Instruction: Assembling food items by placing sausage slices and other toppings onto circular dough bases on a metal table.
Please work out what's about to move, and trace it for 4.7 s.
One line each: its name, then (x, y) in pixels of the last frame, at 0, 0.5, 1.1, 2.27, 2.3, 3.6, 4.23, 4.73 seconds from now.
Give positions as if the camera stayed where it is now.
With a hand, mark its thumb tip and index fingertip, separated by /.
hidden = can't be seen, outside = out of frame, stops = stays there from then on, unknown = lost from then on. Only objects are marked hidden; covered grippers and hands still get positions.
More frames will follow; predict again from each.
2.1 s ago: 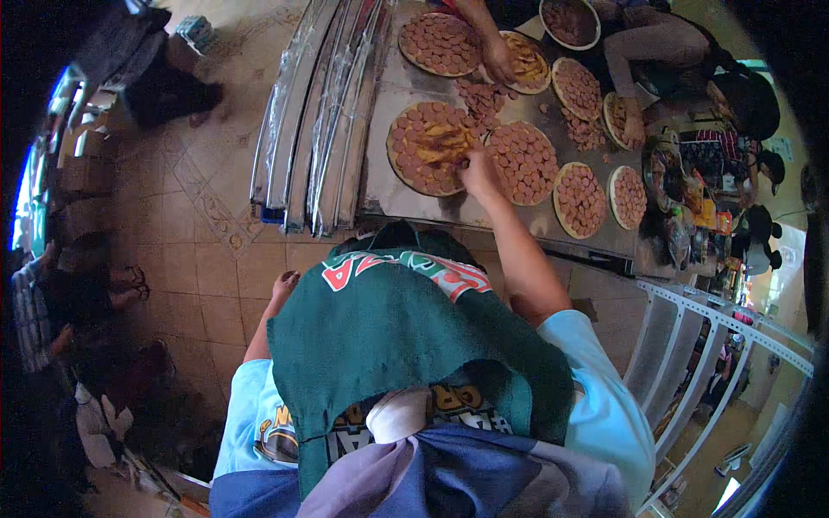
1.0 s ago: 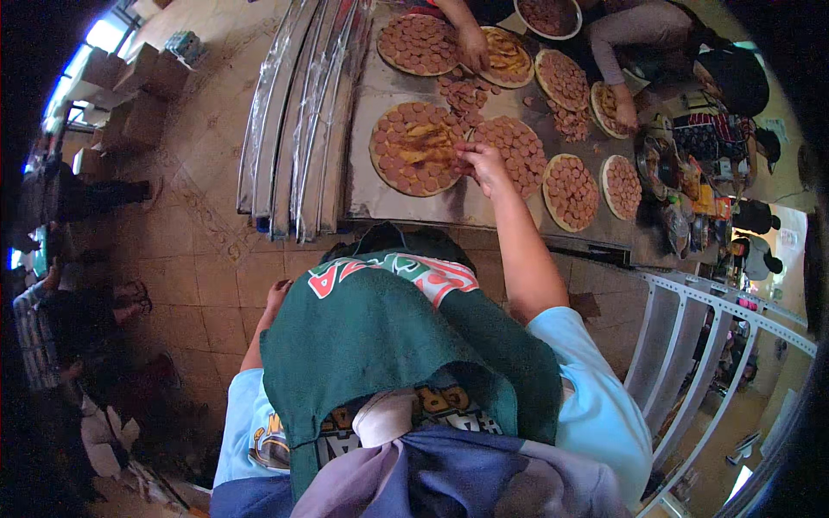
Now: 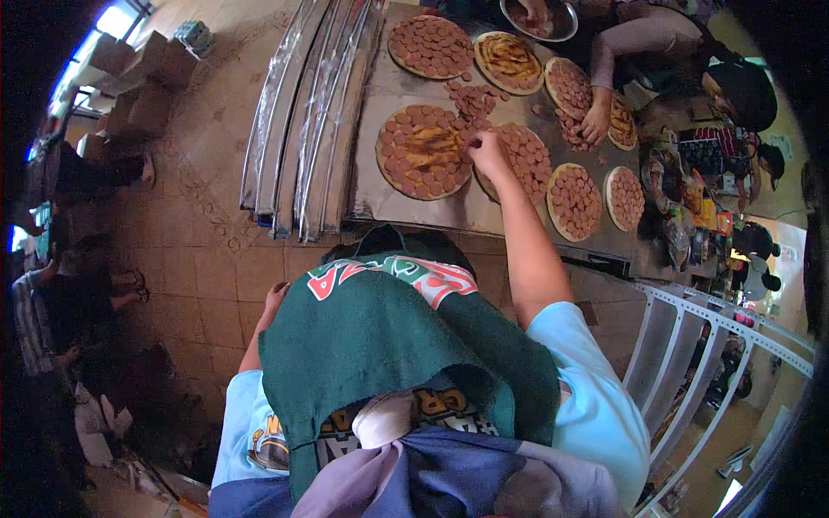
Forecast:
handful of sausage slices: hidden hidden hidden (474, 100) (477, 99) (459, 122) (457, 124) (455, 129)
right hand: (465, 147)/(465, 141) (468, 142)/(469, 136) (462, 142)/(465, 127) (478, 100)/(475, 90) (482, 100)/(478, 91) (453, 128)/(455, 119) (454, 126)/(457, 119) (458, 136)/(454, 119)

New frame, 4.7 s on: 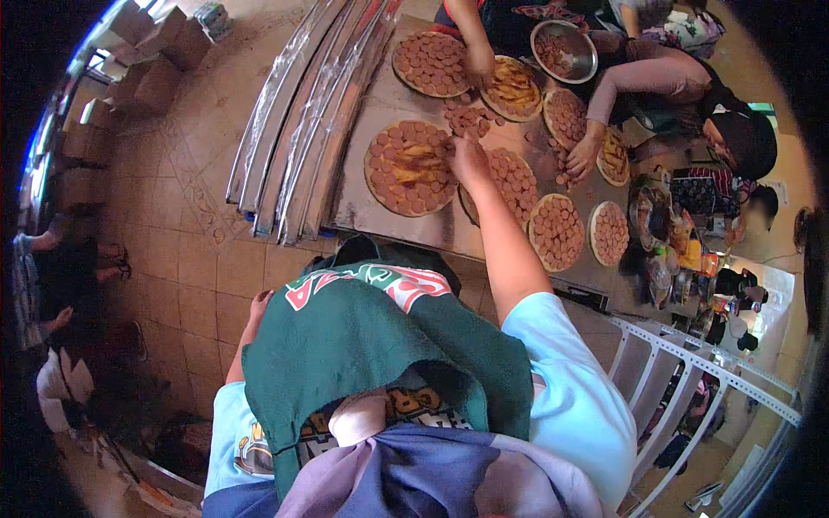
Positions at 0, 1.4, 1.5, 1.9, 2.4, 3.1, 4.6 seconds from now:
handful of sausage slices: (449, 149) (421, 167) (425, 166) (423, 167) (417, 164) (417, 151) hidden
right hand: (452, 156)/(450, 138) (418, 173)/(420, 162) (422, 170)/(422, 161) (421, 167)/(420, 161) (417, 167)/(416, 163) (411, 161)/(409, 155) (483, 131)/(486, 124)

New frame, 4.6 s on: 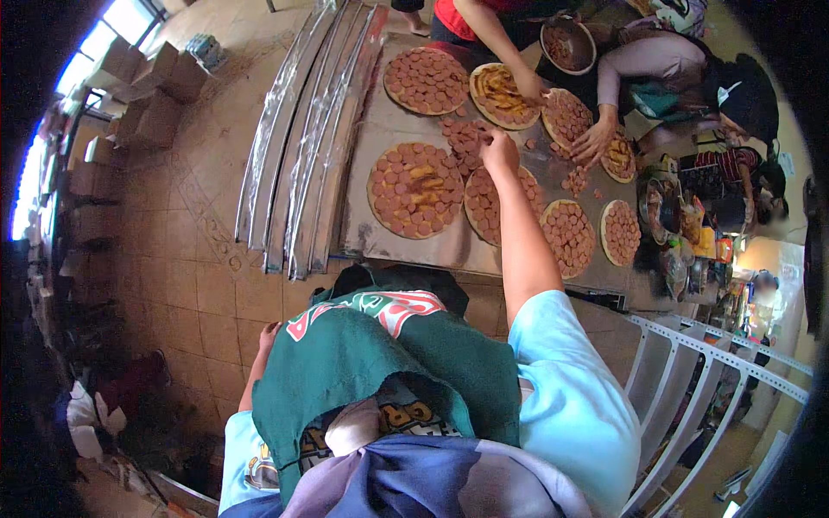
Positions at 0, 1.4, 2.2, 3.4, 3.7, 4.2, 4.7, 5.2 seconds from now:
handful of sausage slices: (482, 137) (464, 139) (485, 130) (427, 198) (414, 197) (433, 168) (457, 180) (452, 191)
small sausage piece: hidden hidden hidden (386, 197) (371, 199) (330, 201) (337, 338) hidden
left hand: (281, 321)/(280, 322) (282, 314)/(283, 314) (277, 311)/(277, 310) (371, 204)/(375, 200) (358, 205)/(363, 203) (318, 203)/(334, 194) (310, 346)/(319, 330) outside
right hand: (481, 142)/(483, 135) (461, 143)/(468, 141) (492, 111)/(485, 107) (441, 178)/(432, 178) (438, 173)/(429, 177) (463, 151)/(454, 153) (467, 163)/(464, 163) (461, 175)/(457, 175)

